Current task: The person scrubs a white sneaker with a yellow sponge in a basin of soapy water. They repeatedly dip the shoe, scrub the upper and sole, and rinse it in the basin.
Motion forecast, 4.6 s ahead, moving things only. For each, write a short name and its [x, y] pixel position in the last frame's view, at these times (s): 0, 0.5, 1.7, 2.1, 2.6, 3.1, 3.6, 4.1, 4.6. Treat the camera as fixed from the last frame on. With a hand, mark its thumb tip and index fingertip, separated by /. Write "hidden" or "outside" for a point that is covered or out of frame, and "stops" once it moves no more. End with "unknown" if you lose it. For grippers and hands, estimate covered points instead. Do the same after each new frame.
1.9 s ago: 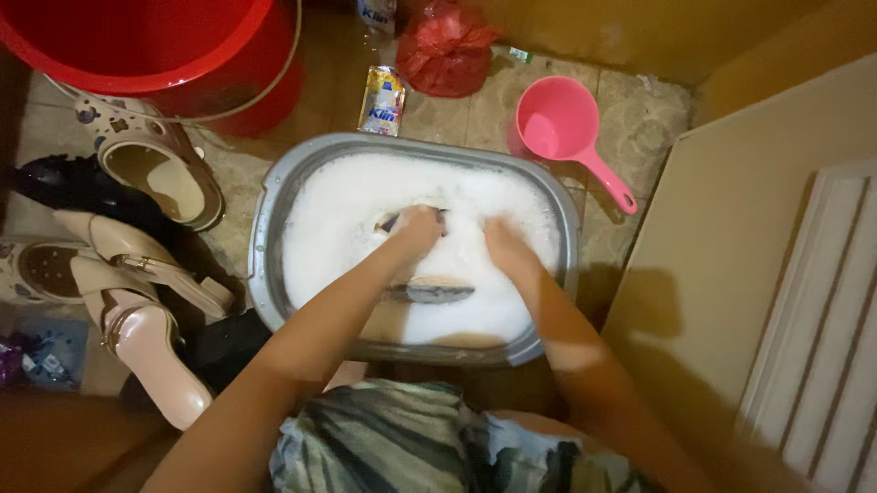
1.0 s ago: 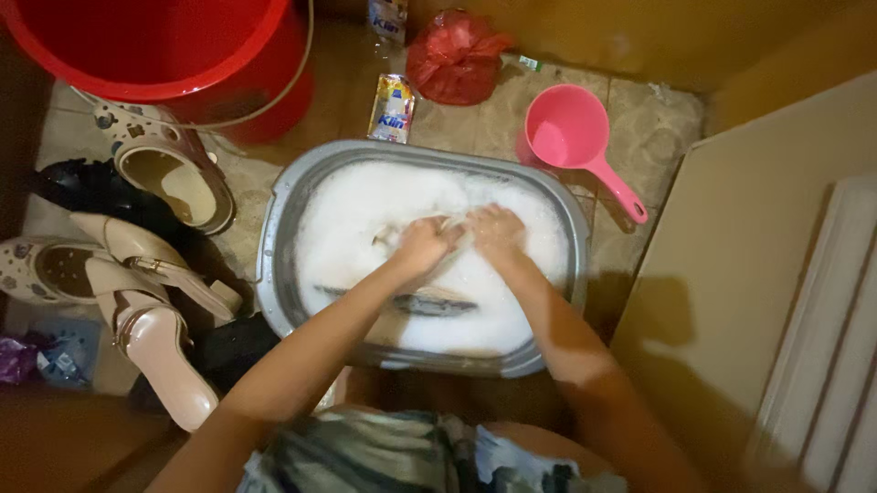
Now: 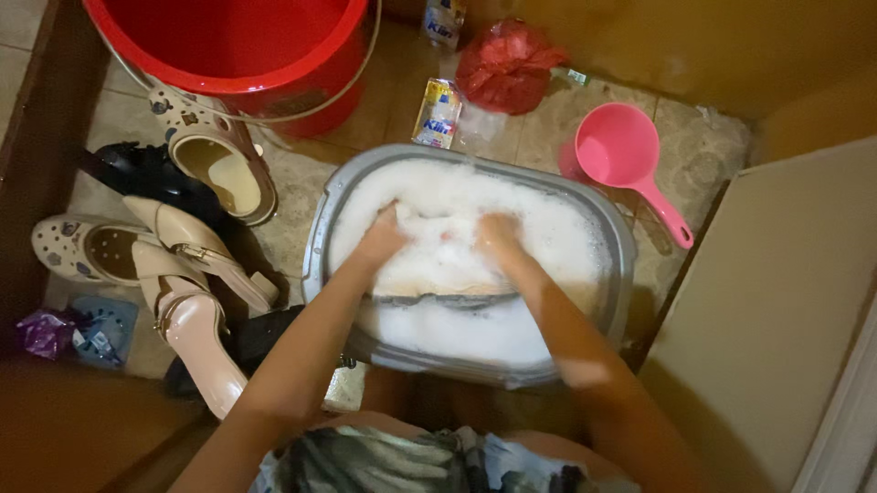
white chunky sneaker: [444, 230] [447, 221] [444, 218] [446, 222] [461, 238] [473, 250] [467, 244] [460, 244] [502, 229]
white chunky sneaker: [441, 297] [441, 297] [441, 297] [441, 297] [441, 297] [441, 297] [441, 297] [441, 297] [460, 304]
left hand: [414, 237]/[414, 210] [428, 246]/[420, 213] [451, 254]/[412, 195] [419, 232]/[418, 220] [442, 234]/[410, 223] [440, 245]/[422, 213] [438, 235]/[444, 203] [426, 233]/[424, 214] [432, 313]/[414, 278]
right hand: [477, 248]/[474, 225] [461, 245]/[461, 242] [469, 183]/[463, 190] [444, 197]/[459, 205] [471, 252]/[482, 237] [475, 237]/[475, 215] [491, 252]/[493, 226] [498, 272]/[498, 264] [531, 280]/[535, 273]

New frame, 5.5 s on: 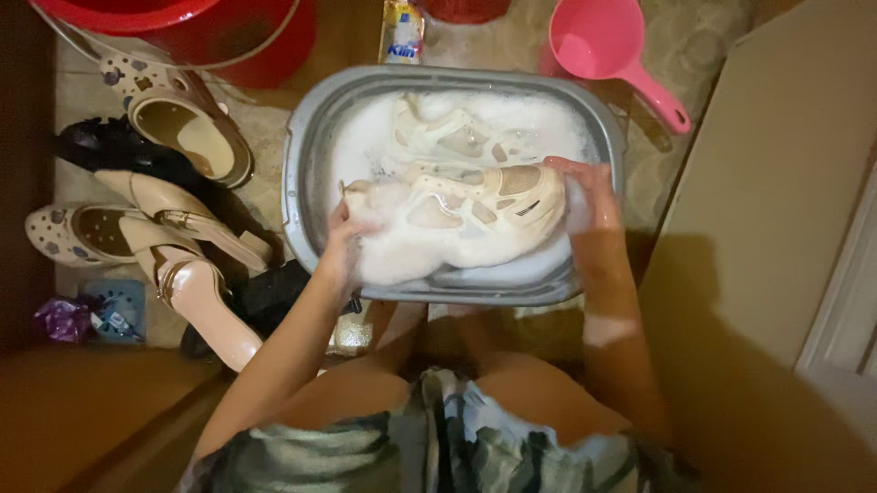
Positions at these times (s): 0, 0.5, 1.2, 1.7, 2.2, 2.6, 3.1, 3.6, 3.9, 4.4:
white chunky sneaker: [463, 137] [463, 137] [435, 118] [413, 131] [457, 111] [486, 103] [484, 62] [413, 114] [428, 129] [446, 144]
white chunky sneaker: [459, 212] [428, 209] [361, 163] stops
left hand: [375, 224]/[374, 185] [358, 172]/[364, 181] [352, 144]/[374, 158] [352, 136]/[376, 133] [359, 141]/[354, 97] [393, 129]/[374, 95] [424, 157]/[440, 153] [357, 101]/[404, 85] [360, 97]/[419, 86] [365, 85]/[432, 76]
right hand: [604, 163]/[551, 161] [532, 171]/[523, 168] [496, 167]/[512, 106] [465, 163]/[455, 106] [545, 91]/[625, 29] [513, 107]/[646, 63] [499, 91]/[540, 37] [423, 124]/[456, 74] [401, 99]/outside [474, 55]/outside

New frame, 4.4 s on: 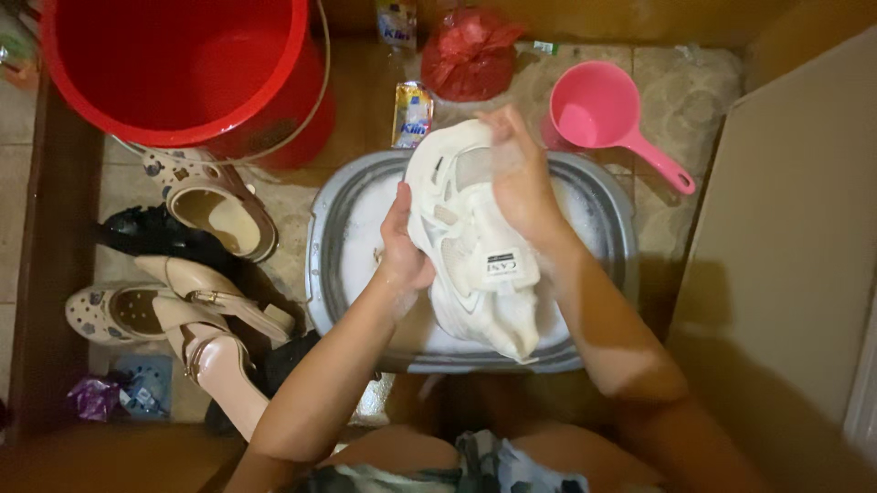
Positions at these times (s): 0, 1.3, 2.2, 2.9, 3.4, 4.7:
white chunky sneaker: [473, 233] [537, 212] [594, 230] [595, 257] [546, 268] [568, 311]
left hand: [401, 184]/[456, 173] [544, 143]/[497, 94] [557, 284]/[554, 252] [585, 269]/[605, 277] [656, 328]/[597, 259] [640, 387]/[645, 347]
right hand: [493, 159]/[487, 115] [705, 130]/[693, 99] [806, 233]/[775, 199] [755, 259]/[759, 233] [757, 290]/[743, 260] [819, 334]/[784, 306]

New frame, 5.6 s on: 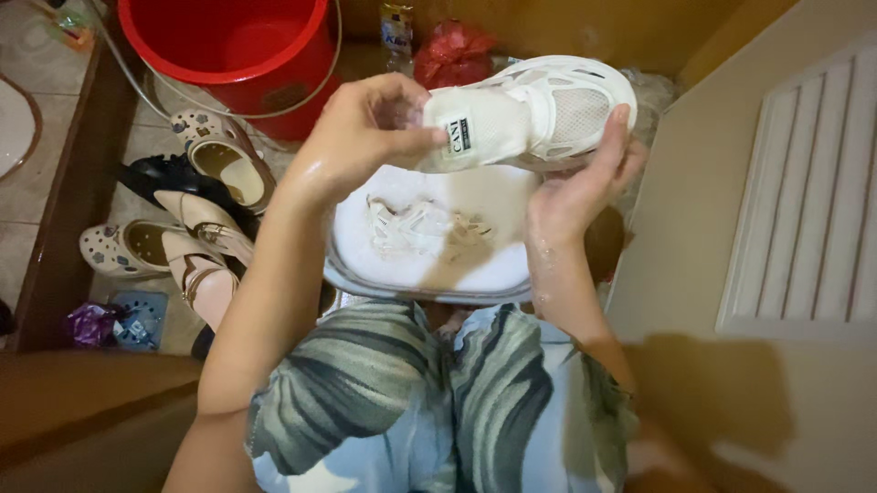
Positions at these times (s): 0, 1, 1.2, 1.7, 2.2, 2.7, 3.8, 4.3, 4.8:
white chunky sneaker: [514, 120] [536, 116] [517, 107] [503, 118] [496, 124] [506, 124] [506, 128] [501, 125] [427, 87]
left hand: [440, 136]/[431, 113] [432, 80]/[489, 99] [422, 87]/[476, 83] [480, 146]/[499, 138] [409, 74]/[493, 81] [465, 106]/[497, 102] [478, 175]/[490, 172] [483, 179]/[485, 196] [435, 100]/[446, 125]
right hand: [628, 121]/[617, 127] [656, 126]/[641, 96] [645, 130]/[623, 90] [657, 165]/[637, 112] [650, 166]/[626, 113] [667, 161]/[642, 110] [664, 151]/[641, 105] [647, 144]/[623, 103] [572, 143]/[558, 146]

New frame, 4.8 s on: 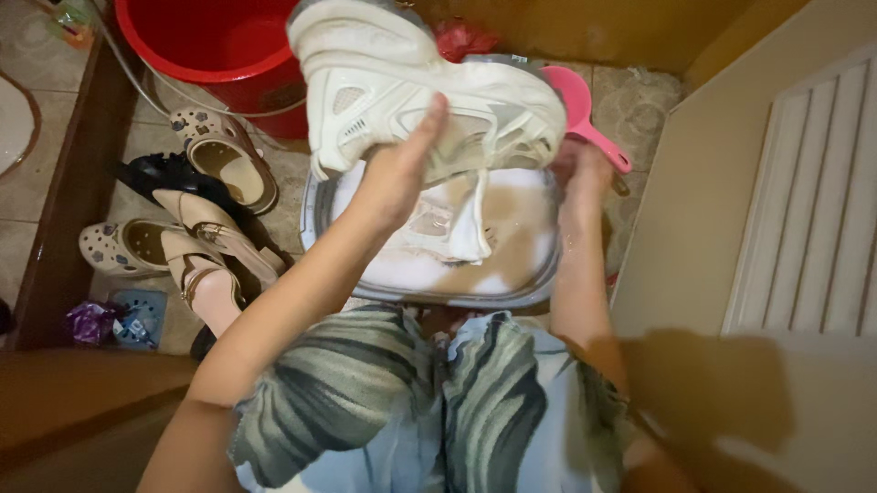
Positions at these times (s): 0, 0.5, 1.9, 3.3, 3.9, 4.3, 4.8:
white chunky sneaker: [425, 99] [427, 119] [472, 160] [409, 146] [470, 184] [490, 179] [502, 151]
yellow scrubbing sponge brush: hidden hidden [556, 138] [513, 206] hidden hidden hidden
left hand: [432, 113]/[445, 136] [452, 141]/[456, 157] [425, 134]/[455, 130] [335, 123]/[360, 101] [487, 270]/[494, 256] [470, 262]/[476, 261] [461, 255]/[474, 244]
right hand: [577, 153]/[562, 155] [503, 229]/[509, 236] [558, 131]/[565, 107] [508, 206]/[514, 192] [527, 173]/[489, 185] [505, 167]/[531, 135] [504, 219]/[501, 201]

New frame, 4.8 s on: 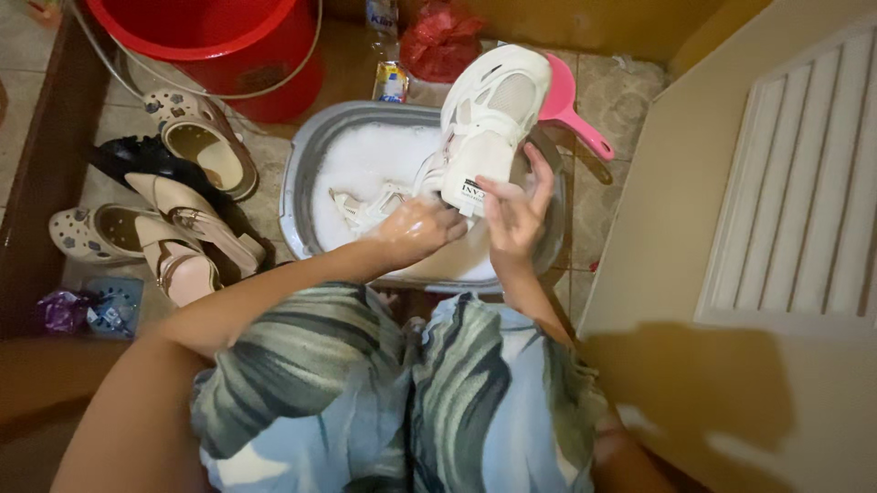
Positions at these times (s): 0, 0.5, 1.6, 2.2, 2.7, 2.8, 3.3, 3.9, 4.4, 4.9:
white chunky sneaker: [486, 130] [506, 135] [464, 163] [441, 147] [437, 146] [442, 148] [426, 138] [386, 159] [403, 159] [403, 163]
yellow scrubbing sponge brush: hidden hidden hidden hidden hidden hidden hidden hidden [501, 220] [488, 143]
left hand: [446, 237]/[459, 226] [449, 241]/[455, 236] [414, 231]/[413, 225] [405, 220]/[399, 213] [393, 215]/[390, 208] [390, 214]/[391, 204] [410, 221]/[416, 201] [372, 167]/[389, 153] [365, 169]/[399, 163] [379, 163]/[405, 161]
right hand: [488, 199]/[485, 181] [484, 191]/[530, 159] [458, 216]/[489, 181] [450, 204]/[473, 169] [443, 198]/[472, 168] [445, 201]/[475, 167] [447, 187]/[462, 163] [473, 195]/[466, 182] [477, 224]/[499, 212] [484, 153]/[500, 131]

